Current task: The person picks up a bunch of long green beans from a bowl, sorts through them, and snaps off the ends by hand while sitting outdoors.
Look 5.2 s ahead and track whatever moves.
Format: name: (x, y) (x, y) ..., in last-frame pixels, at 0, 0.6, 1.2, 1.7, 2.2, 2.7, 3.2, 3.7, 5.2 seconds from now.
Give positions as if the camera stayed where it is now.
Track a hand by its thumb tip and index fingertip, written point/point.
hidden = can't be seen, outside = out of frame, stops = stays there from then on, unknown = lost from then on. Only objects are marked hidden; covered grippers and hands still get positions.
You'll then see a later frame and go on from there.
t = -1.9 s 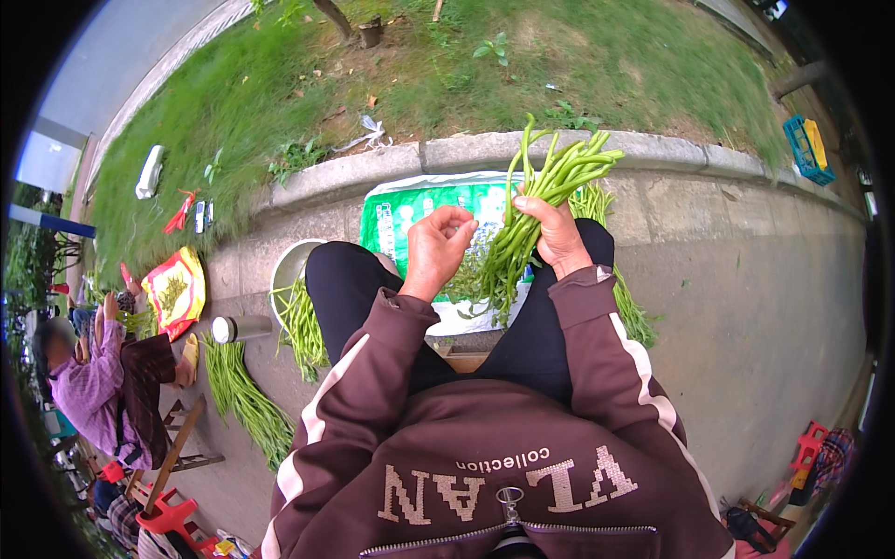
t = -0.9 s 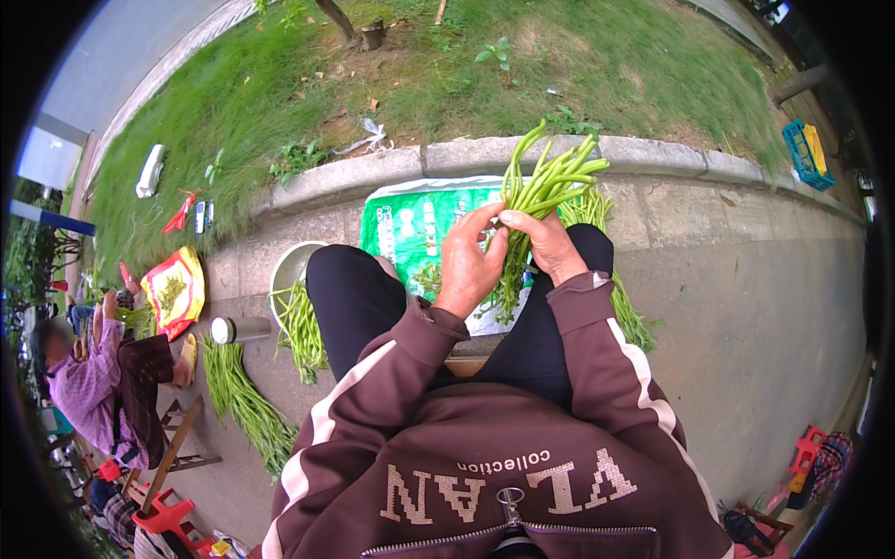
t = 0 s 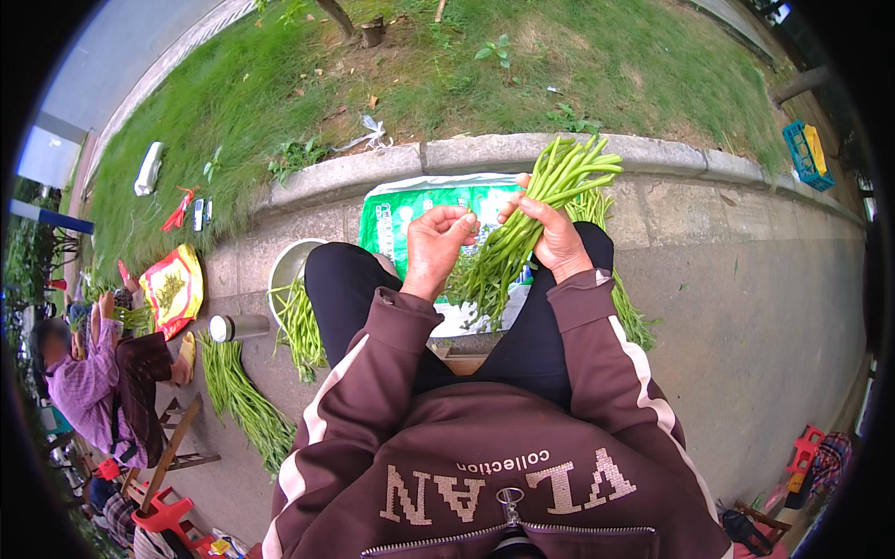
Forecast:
left hand: (472, 217)/(472, 214) (497, 229)/(494, 216) (508, 229)/(506, 225) (493, 220)/(490, 218) (480, 213)/(480, 211) (486, 240)/(489, 236) (485, 225)/(489, 226) (496, 230)/(495, 219) (466, 234)/(473, 229)
right hand: (525, 202)/(518, 181) (520, 208)/(513, 187) (522, 218)/(509, 194) (518, 217)/(505, 199) (516, 217)/(507, 203) (520, 213)/(513, 203) (522, 220)/(509, 210) (519, 217)/(510, 206) (514, 219)/(507, 214)

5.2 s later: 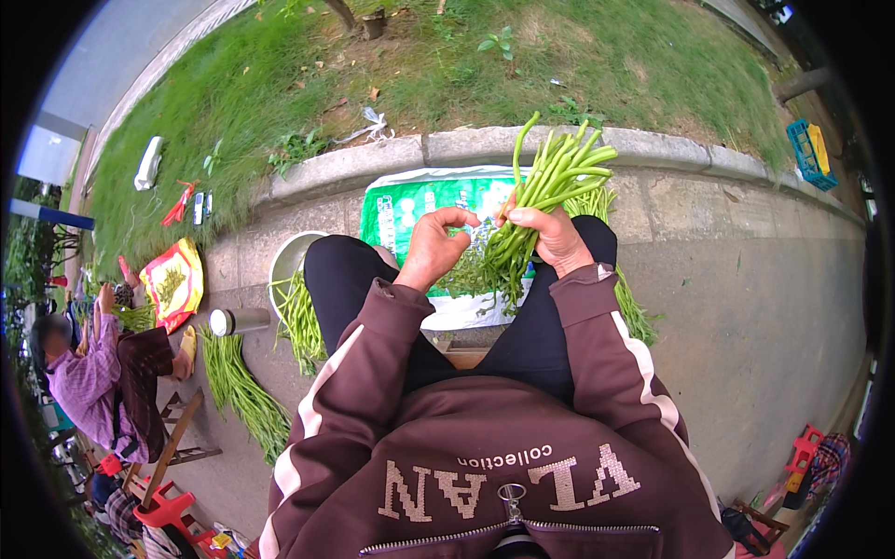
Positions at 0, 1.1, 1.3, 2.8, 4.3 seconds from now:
bunch of long green vegetable stalks: (530, 214) (522, 215) (518, 217) (530, 235) (519, 227)
left hand: (469, 228)/(475, 224) (485, 211)/(488, 211) (484, 211)/(489, 211) (485, 212)/(489, 215) (472, 227)/(469, 223)
right hand: (517, 214)/(510, 208) (502, 226)/(498, 206) (499, 227)/(496, 207) (510, 244)/(512, 222) (505, 222)/(507, 212)

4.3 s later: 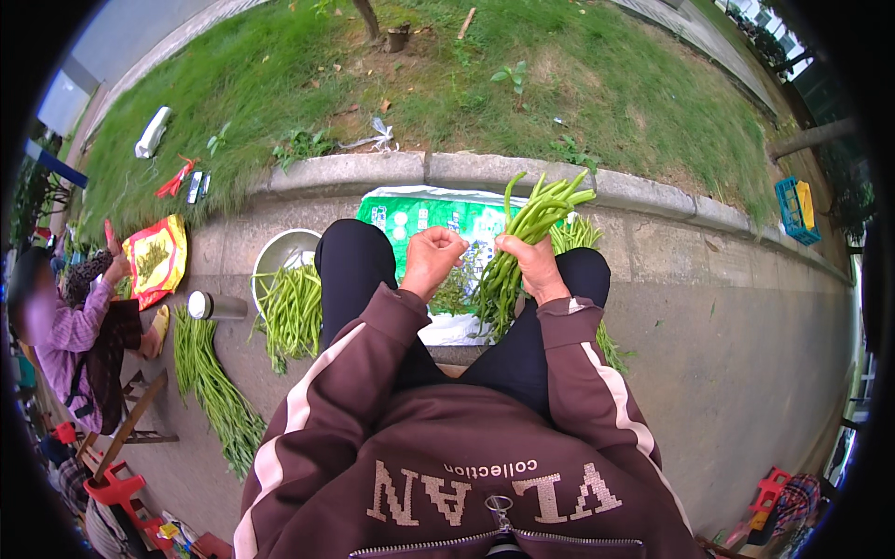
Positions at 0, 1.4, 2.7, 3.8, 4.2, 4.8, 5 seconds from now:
bunch of long green vegetable stalks: (513, 247) (465, 181) (467, 167) (520, 202) (485, 249) (452, 272) (456, 276)
left hand: (468, 243)/(465, 239) (495, 175)/(493, 172) (506, 155)/(497, 150) (517, 231)/(513, 187) (447, 177)/(439, 165) (478, 194)/(474, 186) (457, 148)/(471, 146)
right hand: (501, 241)/(504, 233) (441, 270)/(452, 249) (500, 220)/(518, 153) (513, 171)/(510, 164) (465, 252)/(466, 233) (435, 294)/(410, 250) (433, 279)/(420, 243)

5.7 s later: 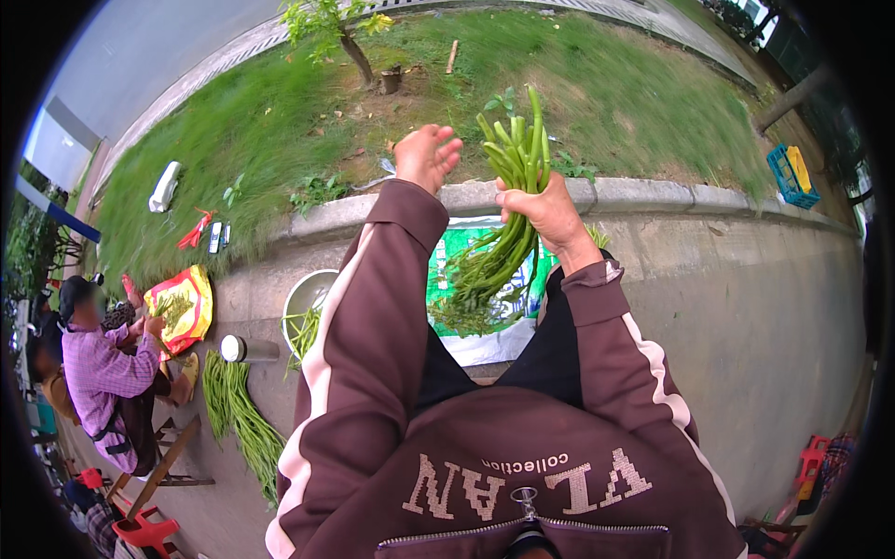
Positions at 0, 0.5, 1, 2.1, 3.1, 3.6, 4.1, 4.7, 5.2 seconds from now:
bunch of long green vegetable stalks: (519, 221) (487, 280) (519, 236) (532, 217) (481, 238) (514, 224) (515, 222) (480, 221) (510, 225)
left hand: (446, 131)/(449, 130) (431, 136)/(430, 133) (495, 235)/(494, 223) (552, 275)/(549, 269) (543, 232)/(547, 236) (562, 308)/(575, 298) (523, 286)/(534, 287) (542, 314)/(551, 302) (492, 287)/(479, 244)
right hand: (498, 203)/(493, 184) (471, 286)/(457, 262) (510, 207)/(508, 205) (511, 211)/(515, 210) (493, 249)/(501, 233) (530, 173)/(532, 173) (519, 185)/(522, 187) (523, 189)/(522, 196) (486, 214)/(491, 208)

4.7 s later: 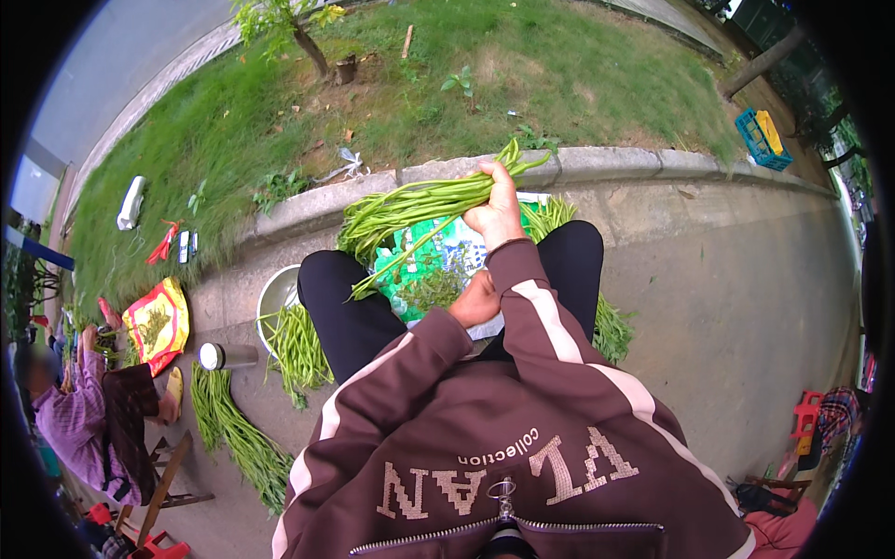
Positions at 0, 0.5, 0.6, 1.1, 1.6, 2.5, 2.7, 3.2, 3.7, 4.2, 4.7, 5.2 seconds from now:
bunch of long green vegetable stalks: (442, 198) (472, 198) (443, 195) (458, 197) (443, 207) (481, 198) (481, 204) (474, 227) (467, 231) (468, 241) (479, 228) (492, 244)
left hand: (513, 287)/(522, 273) (458, 262)/(441, 220) (457, 235)/(421, 189) (459, 244)/(457, 248) (521, 201)/(513, 197) (512, 217)/(492, 184) (508, 219)/(491, 186) (495, 237)/(499, 222) (486, 237)/(493, 215) (496, 268)/(497, 247) (496, 266)/(493, 231) (405, 234)/(407, 220)
right hand: (484, 162)/(484, 169) (446, 189)/(451, 183) (420, 192)/(432, 183) (427, 206)/(428, 206) (478, 224)/(481, 227) (459, 173)/(460, 164) (458, 185)/(462, 175) (487, 183)/(476, 189) (479, 188)/(464, 184) (452, 251)/(445, 232) (460, 234)/(460, 219) (473, 244)/(470, 228)

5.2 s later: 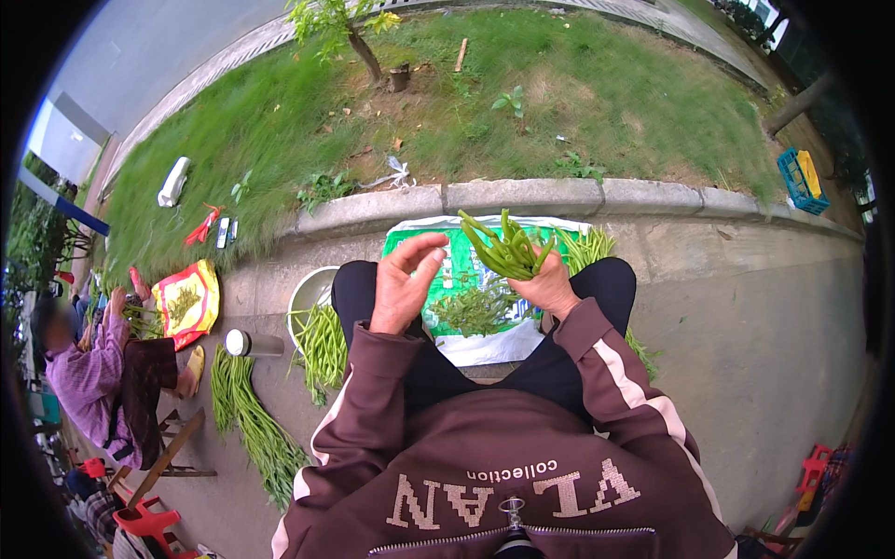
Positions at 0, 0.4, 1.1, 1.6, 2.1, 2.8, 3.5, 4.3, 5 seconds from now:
bunch of long green vegetable stalks: (527, 274) (529, 287) (529, 292) (532, 287) (550, 286) (545, 284) (536, 290) (532, 287) (532, 272)
left hand: (444, 256)/(446, 242) (464, 257)/(470, 243) (462, 270)/(468, 259) (463, 248)/(467, 253) (466, 250)/(461, 256) (511, 259)/(509, 255) (466, 239)/(477, 225) (463, 226)/(468, 231) (459, 241)/(456, 229)
right hand: (508, 272)/(508, 255) (517, 297)/(515, 283) (518, 301)/(513, 284) (520, 291)/(511, 271) (549, 280)/(542, 265) (539, 285)/(530, 270) (526, 298)/(515, 278) (518, 291)/(510, 274) (518, 285)/(520, 276)

